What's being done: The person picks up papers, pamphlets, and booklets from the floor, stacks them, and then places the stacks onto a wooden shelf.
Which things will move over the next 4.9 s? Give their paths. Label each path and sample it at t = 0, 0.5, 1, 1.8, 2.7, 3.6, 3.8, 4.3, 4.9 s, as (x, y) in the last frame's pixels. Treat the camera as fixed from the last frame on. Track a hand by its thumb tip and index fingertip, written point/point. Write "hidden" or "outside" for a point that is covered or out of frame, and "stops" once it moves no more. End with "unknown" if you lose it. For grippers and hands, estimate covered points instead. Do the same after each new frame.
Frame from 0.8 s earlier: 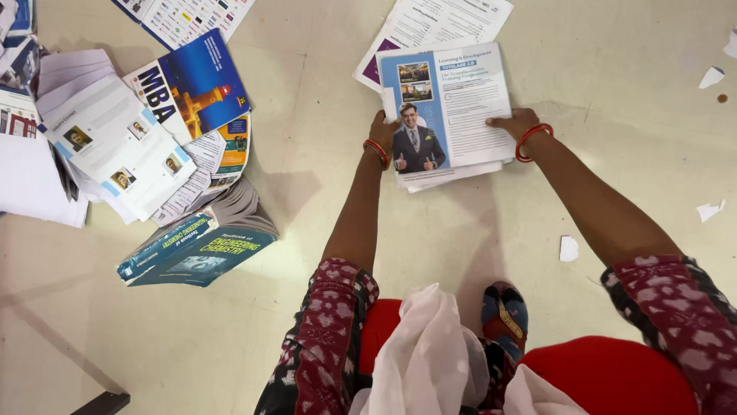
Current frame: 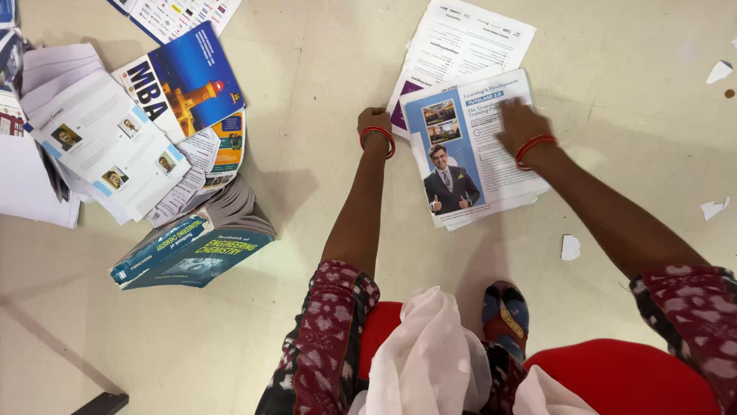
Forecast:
stack of pamphlets with a man in a suit on the cover: (472, 148) (472, 148) (472, 148) (467, 143) (455, 140) (484, 48) (484, 40) (466, 68) (609, 96)
white leaflet with purple panel and landscape photo: (461, 58) (446, 43) (464, 42) (461, 130) (447, 128) (469, 57) (467, 51) (454, 78) (601, 85)
left hand: (385, 114)/(384, 112) (377, 62)/(373, 46) (371, 43)/(379, 44) (399, 131)/(393, 142) (406, 113)/(399, 119) (421, 67)/(410, 53) (423, 74)/(411, 59) (423, 127)/(415, 121) (481, 175)/(465, 155)
right hand: (493, 138)/(501, 109) (450, 54)/(427, 23) (531, 14)/outside (505, 116)/(536, 96) (487, 123)/(499, 113) (512, 69)/(523, 49) (507, 72)/(517, 53) (511, 116)/(515, 103) (659, 209)/(669, 163)

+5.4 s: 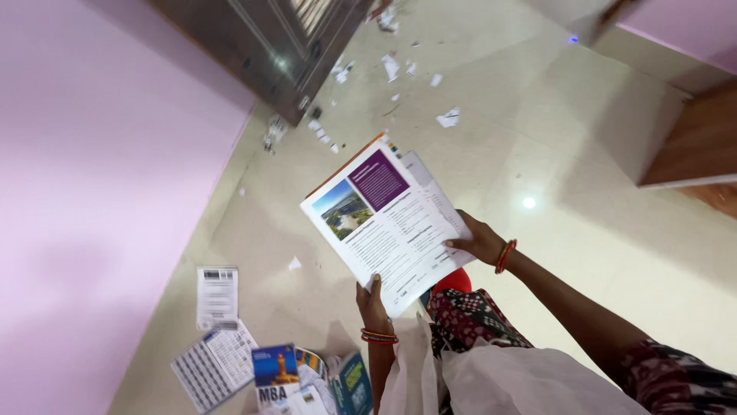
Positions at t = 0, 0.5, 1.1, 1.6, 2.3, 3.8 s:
stack of pamphlets with a man in a suit on the cover: (388, 224) (647, 261) outside outside outside outside
white leaflet with purple panel and landscape photo: (382, 226) (637, 255) outside outside outside outside
left hand: (379, 277)/(370, 265) (560, 308)/(565, 283) outside outside outside outside
right hand: (444, 244)/(446, 212) (696, 343)/(715, 307) outside outside outside outside

